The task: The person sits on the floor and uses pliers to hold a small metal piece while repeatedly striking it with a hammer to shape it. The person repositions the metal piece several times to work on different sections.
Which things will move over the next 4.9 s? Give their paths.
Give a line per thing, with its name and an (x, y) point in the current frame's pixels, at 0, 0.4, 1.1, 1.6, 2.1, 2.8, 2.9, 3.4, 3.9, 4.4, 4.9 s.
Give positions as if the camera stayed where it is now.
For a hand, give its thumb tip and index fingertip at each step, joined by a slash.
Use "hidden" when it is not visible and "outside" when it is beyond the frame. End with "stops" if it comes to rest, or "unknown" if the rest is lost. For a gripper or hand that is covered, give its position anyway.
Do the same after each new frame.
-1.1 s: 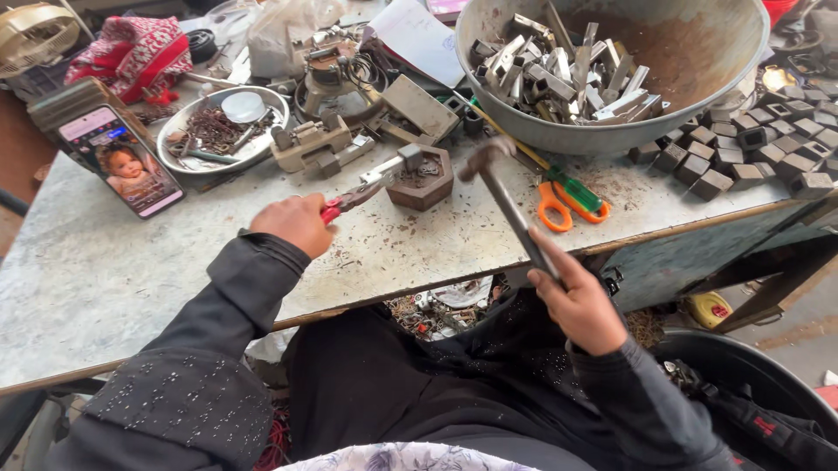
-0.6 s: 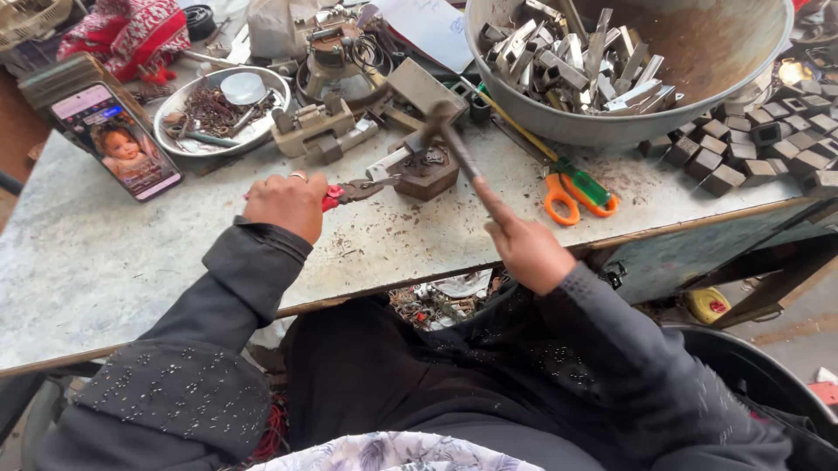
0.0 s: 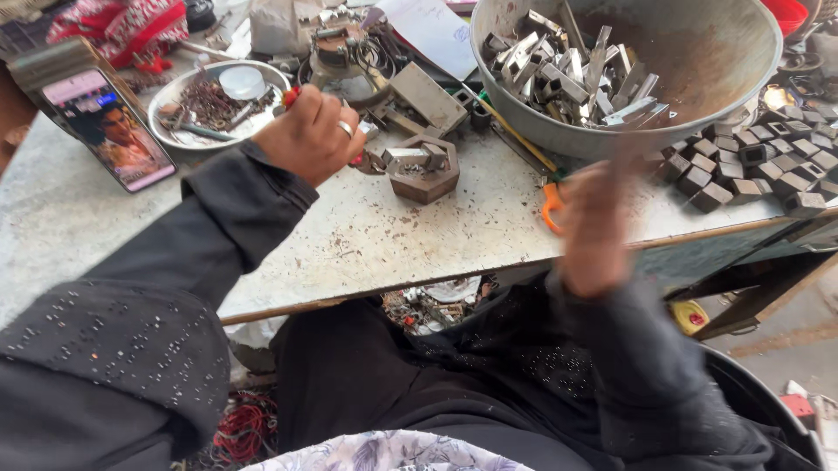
metal hammer: (626, 164) (502, 144) (517, 196) (510, 179) (536, 135) (477, 142) (528, 66) (517, 111) (480, 146) (517, 176) (504, 184)
red-handled pliers: (351, 153) (352, 182) (359, 192) (344, 184) (344, 188) (360, 188) (354, 184) (358, 188) (364, 176) (366, 187) (366, 185)
silver latch bolt with dark square head: (415, 157) (409, 166) (421, 140) (421, 140) (421, 140) (421, 140) (421, 140) (421, 140) (426, 125) (445, 151) (439, 151)
left hand: (342, 129)/(336, 123) (342, 159)/(334, 157) (373, 191)/(367, 212) (340, 175)/(356, 202) (343, 173)/(354, 203) (362, 171)/(365, 198) (362, 172)/(364, 198) (366, 178)/(361, 206) (376, 180)/(369, 204) (347, 180)/(349, 179) (347, 180)/(347, 178)
right hand: (562, 183)/(551, 186) (528, 217)/(536, 157) (536, 242)/(550, 193) (531, 233)/(545, 188) (519, 217)/(523, 175) (510, 204)/(506, 157) (543, 192)/(544, 142) (530, 203)/(529, 153) (501, 210)/(505, 168) (532, 229)/(541, 189) (523, 227)/(526, 193)

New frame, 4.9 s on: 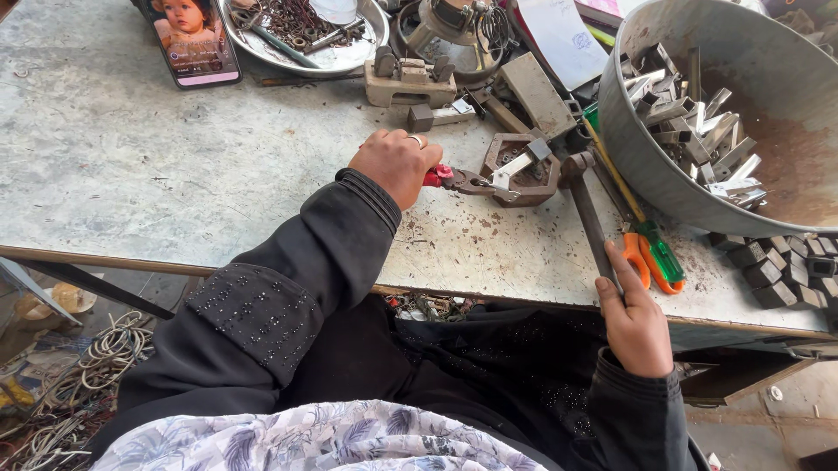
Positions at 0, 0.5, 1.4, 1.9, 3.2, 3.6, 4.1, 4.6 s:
metal hammer: (592, 229) (583, 210) (590, 206) (588, 215) (812, 262) (718, 206) (566, 216) (589, 262)
red-handled pliers: (443, 177) (443, 179) (440, 192) (417, 154) (412, 153) (411, 161) stops
silver latch bolt with dark square head: (520, 165) (526, 173) (520, 225) (499, 167) (493, 160) stops
left hand: (424, 163)/(424, 162) (423, 162)/(430, 161) (433, 166)/(439, 165) (400, 135)/(409, 135) (392, 135)/(395, 139) (391, 140)/(393, 144) (390, 139)/(390, 139) (427, 184)/(397, 152)
right hand: (600, 282)/(612, 246) (583, 256)/(593, 220) (543, 243)/(557, 212) (578, 260)/(601, 221) (667, 270)/(697, 235) (728, 279)/(706, 273) (572, 294)/(591, 242) (585, 319)/(605, 278)

